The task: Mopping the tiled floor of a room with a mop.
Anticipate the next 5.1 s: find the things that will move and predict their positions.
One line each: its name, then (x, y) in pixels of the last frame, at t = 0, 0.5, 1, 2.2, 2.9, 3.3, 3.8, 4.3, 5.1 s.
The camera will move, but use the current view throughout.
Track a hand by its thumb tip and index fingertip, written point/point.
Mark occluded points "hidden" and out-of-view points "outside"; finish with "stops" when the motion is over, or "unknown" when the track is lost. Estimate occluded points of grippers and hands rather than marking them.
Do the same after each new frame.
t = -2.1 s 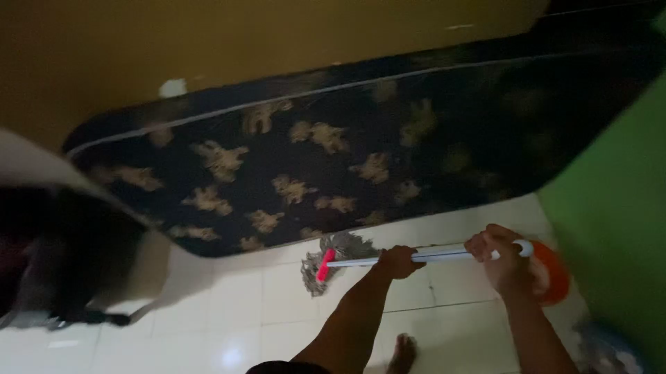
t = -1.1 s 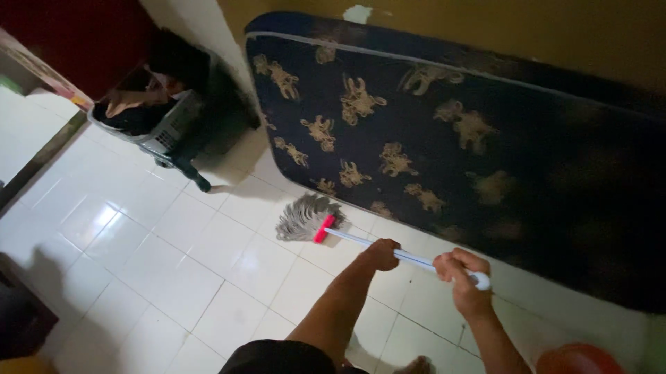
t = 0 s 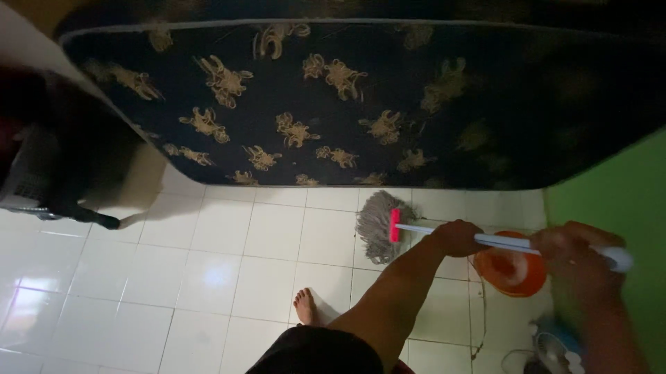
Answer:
string mop with red clamp and pale blue handle: (423, 230) (302, 231) (226, 236) (466, 244) (372, 235) (300, 222) (319, 235) (472, 254) (453, 261)
left hand: (490, 250)/(483, 246) (364, 246)/(361, 233) (283, 242)/(273, 233) (522, 259)/(516, 248) (439, 255)/(437, 237) (354, 234)/(349, 221) (362, 229)/(356, 220) (546, 252)/(532, 246) (533, 252)/(516, 243)
right hand: (555, 228)/(557, 251) (418, 237)/(413, 253) (284, 240)/(291, 254) (584, 263)/(582, 278) (484, 247)/(478, 257) (391, 230)/(389, 238) (401, 222)/(404, 236) (630, 233)/(653, 247) (647, 195)/(638, 215)

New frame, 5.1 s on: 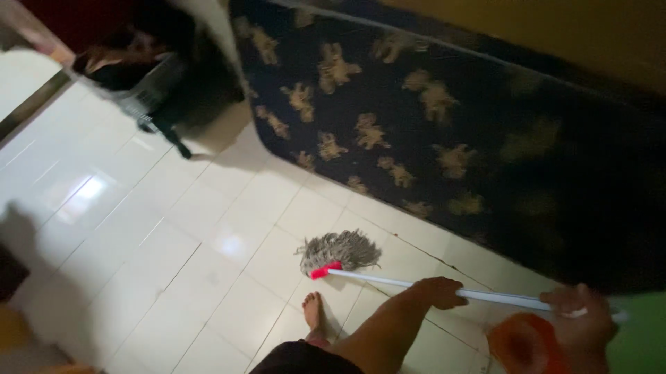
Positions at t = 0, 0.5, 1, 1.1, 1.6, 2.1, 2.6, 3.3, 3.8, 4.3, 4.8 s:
string mop with red clamp and pale blue handle: (391, 282) (250, 258) (116, 312) (112, 313) (154, 244) (208, 264) outside (154, 303) (222, 247) (204, 283) outside
left hand: (468, 304)/(459, 294) (316, 247)/(312, 244) (186, 282)/(183, 280) (183, 280)/(180, 278) (224, 191)/(225, 196) (259, 209)/(262, 213) (167, 309)/(166, 315) (204, 252)/(207, 252) (260, 196)/(264, 195) (242, 211)/(246, 214) (197, 295)/(203, 297)
right hand: (588, 285)/(572, 301) (347, 198)/(352, 216) (164, 249)/(177, 265) (153, 245)/(162, 264) (152, 104)/(185, 136) (237, 122)/(260, 140) (106, 261)/(125, 266) (129, 203)/(147, 213) (193, 146)/(218, 152) (190, 144)/(223, 157) (117, 255)/(151, 261)

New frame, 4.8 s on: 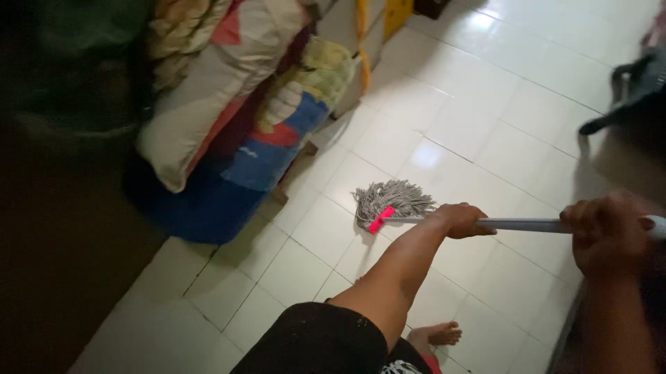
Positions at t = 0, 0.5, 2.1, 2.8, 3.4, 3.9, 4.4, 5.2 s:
string mop with red clamp and pale blue handle: (412, 219) (331, 202) (527, 280) (379, 215) (497, 161) (607, 138) (586, 105) outside
left hand: (496, 233)/(485, 231) (380, 218)/(377, 216) (631, 318)/(612, 318) (435, 238)/(430, 240) (564, 191)/(546, 196) (639, 200)/(627, 195) (598, 164)/(596, 161) (542, 37)/(541, 39)
right hand: (610, 199)/(596, 227) (432, 212)/(418, 227) outside (549, 230)/(538, 250) outside outside outside outside

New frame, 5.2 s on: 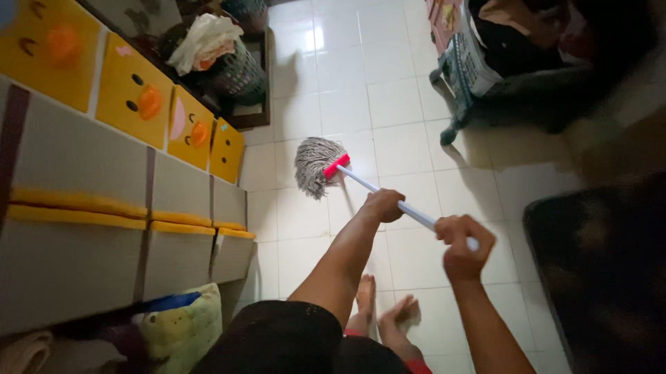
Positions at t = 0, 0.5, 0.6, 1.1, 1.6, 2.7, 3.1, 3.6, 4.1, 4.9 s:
string mop with red clamp and pale blue handle: (363, 182) (509, 225) (531, 235) (508, 213) (418, 112) (490, 234) (457, 135) (423, 25) (449, 67) (468, 45)
left hand: (405, 211)/(403, 208) (564, 256)/(549, 257) (586, 274)/(572, 273) (541, 277)/(529, 268) (423, 177)/(422, 169) (498, 322)/(489, 312) (463, 207)/(462, 205) (421, 84)/(426, 84) (467, 132)/(465, 134) (468, 112)/(464, 119)
right hand: (458, 217)/(450, 237) outside outside outside/(665, 327) (490, 177)/(470, 182) outside (572, 248)/(547, 238) (475, 64)/(452, 73) (562, 103)/(538, 109) (566, 76)/(533, 73)

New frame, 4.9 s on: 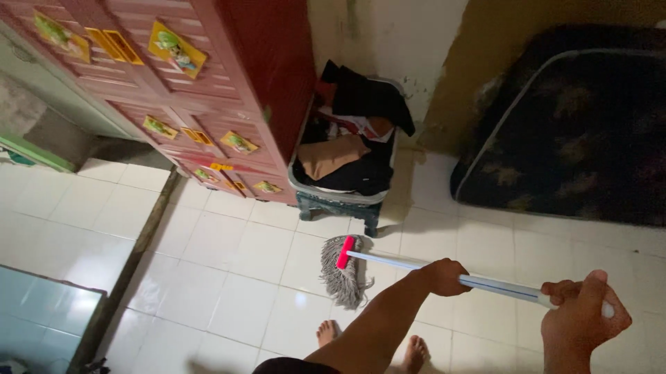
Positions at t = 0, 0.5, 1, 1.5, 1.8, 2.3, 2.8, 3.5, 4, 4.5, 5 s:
string mop with red clamp and pale blue handle: (399, 264) (310, 257) (276, 229) (317, 232) (295, 225) (187, 202) (112, 176) (232, 217) (249, 222) (150, 179) (97, 170)
left hand: (468, 291)/(462, 290) (371, 282)/(366, 281) (331, 241)/(327, 234) (379, 245)/(376, 246) (350, 245)/(353, 242) (246, 222)/(250, 216) (174, 201)/(179, 197) (288, 245)/(290, 244) (301, 254)/(301, 251) (210, 204)/(210, 201) (160, 200)/(159, 196)
right hand: (593, 273)/(573, 292) (449, 266)/(434, 279) (362, 219)/(357, 232) (484, 246)/(470, 258) (430, 229)/(418, 250) (266, 194)/(252, 207) (151, 166)/(149, 184) (303, 230)/(300, 239) (335, 237)/(320, 262) (200, 166)/(192, 179) (117, 167)/(114, 180)

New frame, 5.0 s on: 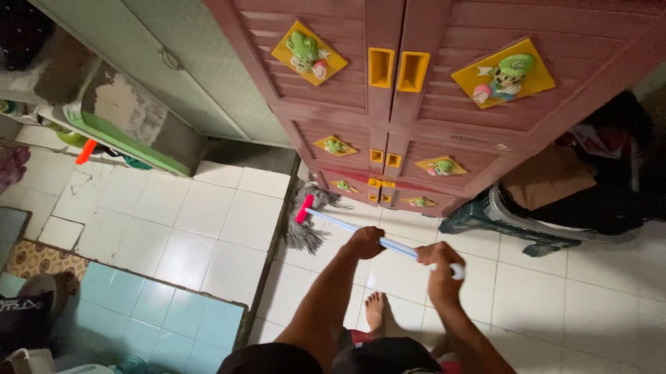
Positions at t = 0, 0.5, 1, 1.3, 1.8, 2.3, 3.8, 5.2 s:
string mop with red clamp and pale blue handle: (342, 223) (413, 262) (551, 319) (549, 315) (425, 277) (323, 267) (498, 345) outside
left hand: (386, 247)/(382, 241) (453, 289)/(453, 280) (628, 360)/(601, 354) (621, 358)/(603, 348) (492, 303)/(486, 290) (376, 275)/(372, 268) (575, 363)/(566, 348) outside
right hand: (437, 248)/(433, 265) (576, 314)/(542, 327) outside outside (617, 312)/(602, 344) (425, 275)/(422, 299) outside outside

